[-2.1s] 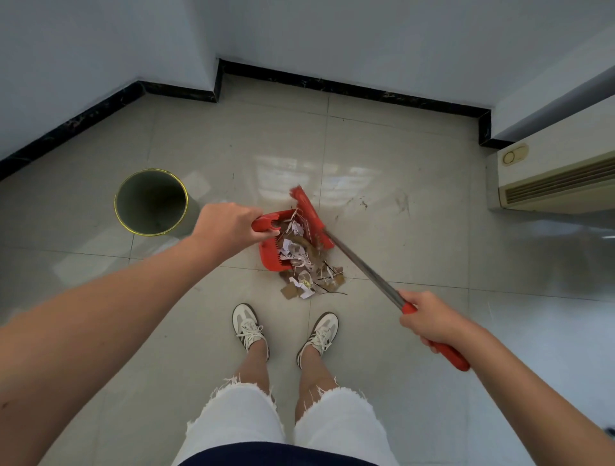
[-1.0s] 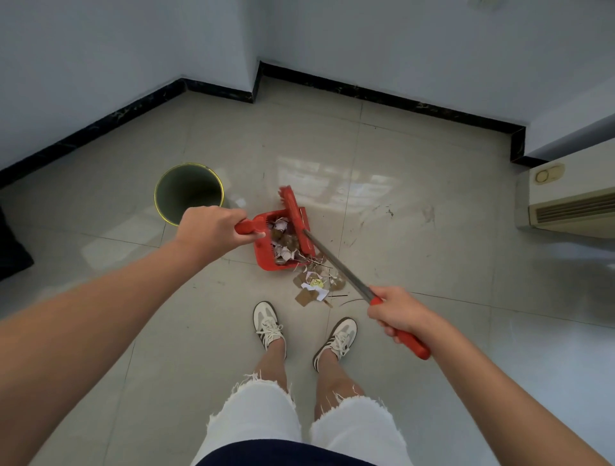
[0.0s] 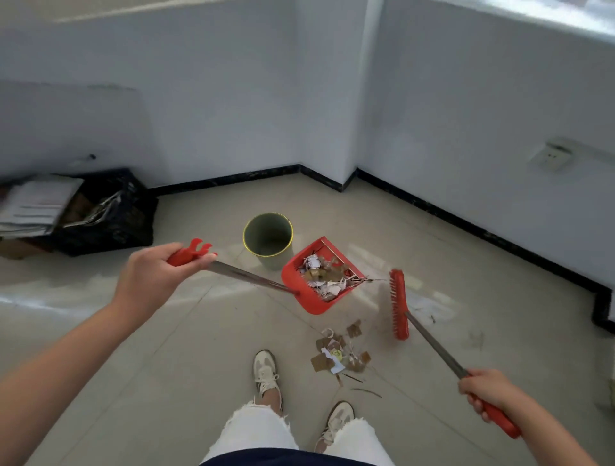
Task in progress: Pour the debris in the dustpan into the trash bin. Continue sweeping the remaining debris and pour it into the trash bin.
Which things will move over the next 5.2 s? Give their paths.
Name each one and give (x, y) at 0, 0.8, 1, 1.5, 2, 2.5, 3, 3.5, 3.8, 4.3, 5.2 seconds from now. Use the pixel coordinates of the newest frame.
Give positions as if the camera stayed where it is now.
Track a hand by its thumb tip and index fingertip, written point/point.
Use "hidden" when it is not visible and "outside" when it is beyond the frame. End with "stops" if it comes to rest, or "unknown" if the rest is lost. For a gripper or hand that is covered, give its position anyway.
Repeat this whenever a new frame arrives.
red broom with metal handle: (434, 344) (348, 320) (330, 320) (321, 309) (323, 296) (321, 287) (325, 281) (371, 265) (392, 245) (389, 222) (301, 199)
red long-handled dustpan: (313, 280) (219, 260) (216, 247) (217, 242) (223, 238) (224, 234) (222, 238) (252, 231) (303, 249) (292, 241) (285, 233)
pile of paper and cardboard scraps: (327, 276) (225, 241) (216, 231) (206, 233) (205, 250) (338, 354) stops
left hand: (214, 259)/(177, 275) (93, 279)/(105, 296) (90, 279)/(87, 301) (80, 299)/(77, 313) (90, 320)/(85, 333) (114, 335)/(97, 347) (129, 355)/(112, 374) (132, 243)/(129, 265) (246, 231)/(237, 260) (275, 246)/(253, 255) (288, 242)/(274, 245)
right hand: (471, 400)/(464, 396) (390, 370)/(387, 363) (371, 369)/(370, 365) (360, 349)/(354, 334) (364, 330)/(359, 312) (359, 318)/(358, 302) (364, 311)/(359, 299) (417, 303)/(411, 288) (427, 272)/(425, 271) (414, 246)/(412, 249) (337, 204)/(326, 201)

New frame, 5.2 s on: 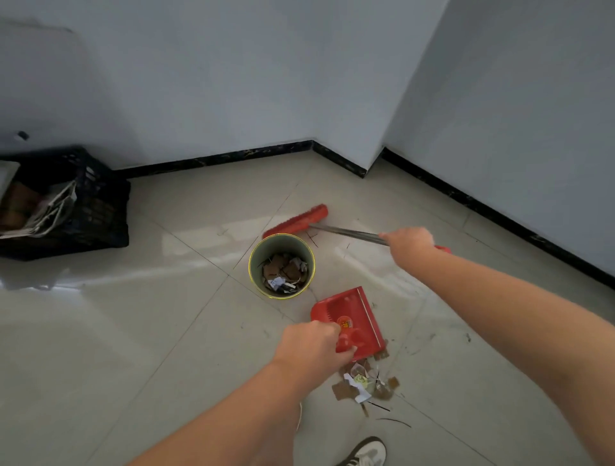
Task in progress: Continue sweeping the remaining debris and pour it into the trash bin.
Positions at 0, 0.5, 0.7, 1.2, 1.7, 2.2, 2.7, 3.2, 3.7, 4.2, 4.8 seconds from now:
red broom with metal handle: (348, 233) (464, 334) (497, 405) outside outside outside outside outside outside outside outside
red long-handled dustpan: (346, 323) (396, 363) (402, 395) (418, 447) (338, 459) (269, 426) (239, 428) outside outside outside outside
pile of paper and cardboard scraps: (364, 382) (364, 382) (364, 382) (364, 382) (364, 382) (353, 458) (245, 428) outside outside outside outside
left hand: (354, 343)/(330, 343) (369, 375)/(339, 374) (372, 388)/(342, 394) (376, 438)/(358, 453) (307, 427)/(275, 426) (285, 408)/(266, 387) (247, 404)/(223, 391) (156, 446)/(111, 457) outside outside outside
right hand: (407, 248)/(384, 237) (550, 397)/(520, 364) outside/(552, 456) outside outside outside outside outside outside outside outside

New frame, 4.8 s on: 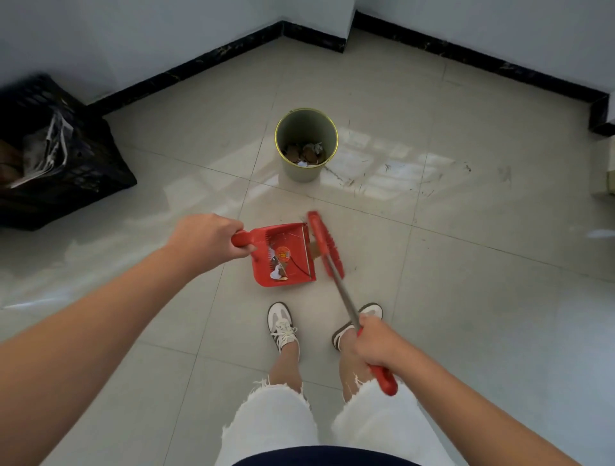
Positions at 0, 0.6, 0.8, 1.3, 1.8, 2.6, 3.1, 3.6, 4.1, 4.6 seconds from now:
red broom with metal handle: (343, 293) (391, 272) (394, 249) (296, 277) (387, 272) (278, 221) (262, 239) (464, 245) (601, 170) (560, 167)
red long-handled dustpan: (277, 254) (256, 256) (241, 252) (229, 244) (232, 243) (174, 237) (158, 228) (262, 196) (464, 149) (498, 117)
pile of paper and cardboard scraps: (279, 266) (274, 259) (259, 257) (252, 251) (256, 248) (217, 248) (222, 238) (269, 221) (362, 208) (391, 183)
left hand: (255, 244)/(225, 244) (196, 264)/(161, 276) (177, 257)/(144, 271) (183, 244)/(152, 254) (177, 244)/(141, 256) (122, 235)/(90, 260) (113, 227)/(85, 246) (210, 204)/(174, 208) (427, 139)/(410, 137) (483, 105)/(462, 103)
right hand: (366, 346)/(358, 339) (448, 338)/(423, 321) (430, 290)/(423, 293) (343, 321)/(331, 319) (459, 335)/(421, 312) (307, 260)/(297, 261) (339, 287)/(312, 267) (543, 322)/(508, 288) outside (575, 205)/(576, 210)

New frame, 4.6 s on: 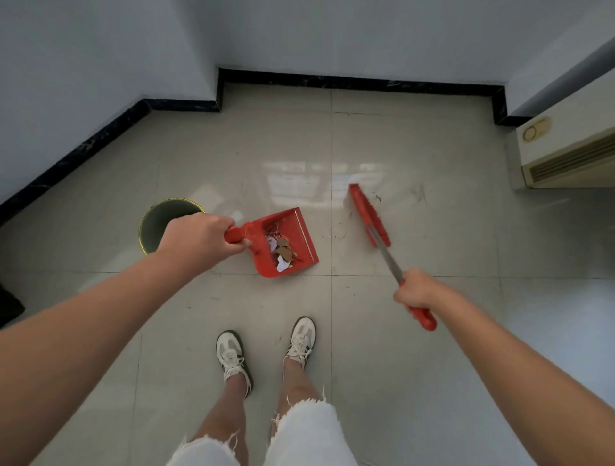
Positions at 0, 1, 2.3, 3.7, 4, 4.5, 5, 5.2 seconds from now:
red broom with metal handle: (386, 256) (380, 267) (387, 296) (214, 349) (208, 366) (211, 367) (236, 332) (285, 313)
red long-handled dustpan: (275, 242) (221, 263) (158, 335) (3, 382) outside outside outside outside
pile of paper and cardboard scraps: (282, 251) (226, 271) (179, 341) outside outside (182, 238) stops
left hand: (248, 237)/(224, 242) (188, 260)/(159, 272) outside outside outside outside outside outside
right hand: (408, 300)/(408, 308) (400, 314)/(396, 312) (446, 363)/(429, 345) (281, 375)/(279, 376) (266, 389)/(267, 381) (265, 384)/(264, 378) (305, 359)/(305, 369) (348, 343)/(349, 350)

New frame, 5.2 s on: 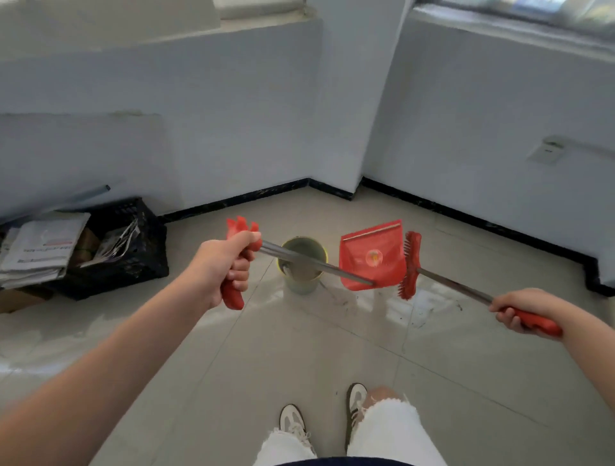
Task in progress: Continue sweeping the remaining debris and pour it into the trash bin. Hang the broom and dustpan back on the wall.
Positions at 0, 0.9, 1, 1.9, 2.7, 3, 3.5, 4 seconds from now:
red broom with metal handle: (456, 286) (555, 249) (543, 245) (436, 205) (425, 201) (446, 218) (453, 211) (480, 122)
red long-handled dustpan: (367, 258) (469, 249) (465, 247) (429, 219) (410, 217) (426, 224) (477, 235) (477, 167)
left hand: (260, 237)/(250, 255) (458, 236)/(440, 232) (455, 242)/(438, 237) (436, 236)/(450, 233) (431, 238)/(442, 231) (433, 249)/(439, 240) (441, 214)/(436, 208) (468, 104)/(467, 98)
right hand: (492, 314)/(498, 311) (575, 272)/(581, 266) (564, 267)/(569, 261) (460, 230)/(458, 224) (448, 224)/(441, 222) (447, 221)/(443, 231) (462, 200)/(456, 191) (488, 78)/(484, 72)

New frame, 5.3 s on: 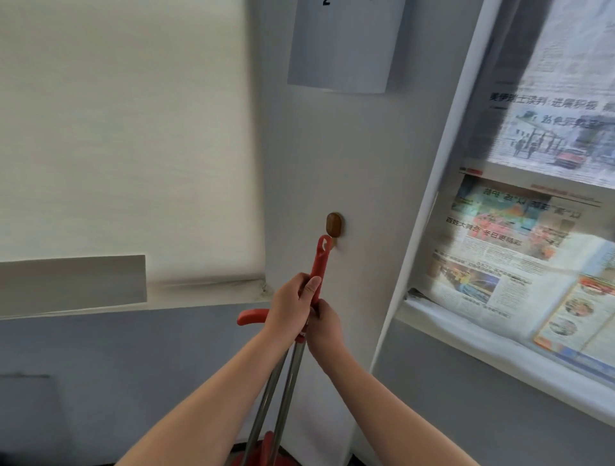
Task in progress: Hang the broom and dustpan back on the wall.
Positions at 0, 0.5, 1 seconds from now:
red broom with metal handle: (294, 365) (314, 347) (317, 350)
red long-handled dustpan: (266, 399) (297, 370) (300, 375)
right hand: (309, 307)/(301, 309) (318, 303)/(309, 301) (320, 310)/(316, 312)

